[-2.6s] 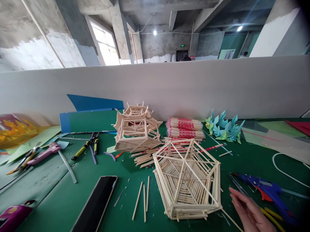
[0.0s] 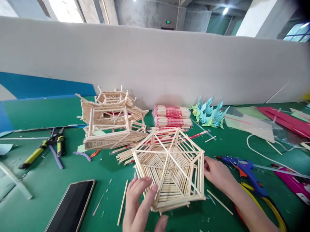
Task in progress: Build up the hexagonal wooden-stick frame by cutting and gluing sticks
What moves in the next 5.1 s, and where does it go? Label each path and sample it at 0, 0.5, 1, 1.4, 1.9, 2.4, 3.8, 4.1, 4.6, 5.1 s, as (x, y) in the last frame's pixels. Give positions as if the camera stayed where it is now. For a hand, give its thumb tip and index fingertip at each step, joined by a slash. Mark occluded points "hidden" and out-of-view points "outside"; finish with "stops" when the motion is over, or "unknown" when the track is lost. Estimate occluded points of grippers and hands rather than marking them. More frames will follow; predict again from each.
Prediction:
short wooden stick: (123, 202) (123, 204) (114, 206) (168, 231) (170, 200) (174, 196) (181, 197) (178, 197) (174, 201) (174, 201)
left hand: (158, 211)/(158, 189) (123, 208)/(119, 218) (110, 220)/(109, 226) outside (146, 217)/(150, 207) (164, 201)/(163, 215) (170, 198)/(162, 213) (169, 198)/(163, 214) (153, 184)/(153, 194) (132, 199)/(129, 210)
right hand: (200, 165)/(202, 165) (220, 170)/(221, 165) (233, 191)/(230, 181) (179, 222)/outside (186, 202)/(182, 210) (181, 202)/(183, 212) (198, 202)/(193, 196) (196, 198)/(190, 203) (194, 197)/(192, 207) (194, 201)/(194, 208)

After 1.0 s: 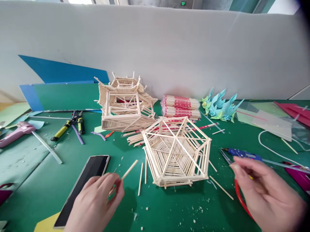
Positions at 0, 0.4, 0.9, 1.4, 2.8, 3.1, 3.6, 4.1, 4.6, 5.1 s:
short wooden stick: (126, 174) (172, 195) (174, 175) (178, 172) (185, 174) (181, 173) (177, 176) stops
short wooden stick: (146, 170) (146, 170) (146, 170) (146, 170) (146, 170) (146, 170) (146, 170) (146, 170) (144, 164) (129, 174)
left hand: (124, 182)/(122, 187) (166, 194)/(169, 211) (153, 182)/(157, 175) (169, 173)/(168, 184) (175, 171)/(167, 182) (174, 171)/(168, 183) (160, 157)/(160, 166) (141, 172)/(137, 179) (144, 168)/(143, 174) (135, 170)/(130, 177)
right hand: (235, 172)/(234, 163) (183, 186)/(184, 197) (189, 175)/(185, 182) (185, 175)/(185, 184) (200, 178)/(196, 173) (198, 174)/(193, 177) (197, 173)/(194, 181) stops

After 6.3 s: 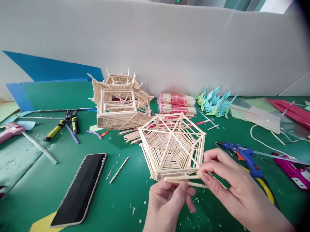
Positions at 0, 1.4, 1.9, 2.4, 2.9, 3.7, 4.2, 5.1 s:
short wooden stick: (183, 178) (180, 168) (182, 167) (183, 175) (175, 174) hidden hidden hidden
short wooden stick: (187, 183) (184, 172) (186, 171) (185, 178) (194, 188) (189, 183) stops
left hand: (189, 183)/(192, 186) (180, 168)/(186, 177) (184, 169)/(186, 174) (192, 179)/(195, 187) (182, 187)/(178, 200) (183, 166)/(176, 171) (185, 168)/(177, 171) (179, 167)/(174, 171)
right hand: (205, 173)/(205, 181) (227, 168)/(215, 161) (205, 181)/(204, 174) (205, 184)/(200, 184) (210, 188)/(207, 194) (210, 180)/(205, 179) (212, 178)/(207, 174) (194, 165)/(190, 171)

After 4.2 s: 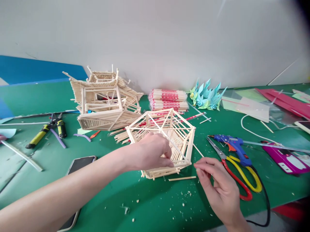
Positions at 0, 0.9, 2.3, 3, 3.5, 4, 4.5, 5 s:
short wooden stick: hidden hidden (169, 165) (171, 165) (164, 165) (161, 165) (161, 165) (166, 165)
left hand: (172, 165)/(165, 169) (166, 165)/(162, 169) (165, 163)/(161, 170) (165, 162)/(160, 172) (160, 162)/(157, 171) (144, 175)/(145, 177) (146, 174)/(151, 174) (158, 164)/(150, 176)
right hand: (200, 172)/(195, 170) (181, 161)/(177, 168) (189, 167)/(187, 156) (187, 166)/(183, 156) (179, 161)/(175, 166) (177, 160)/(177, 167) stops

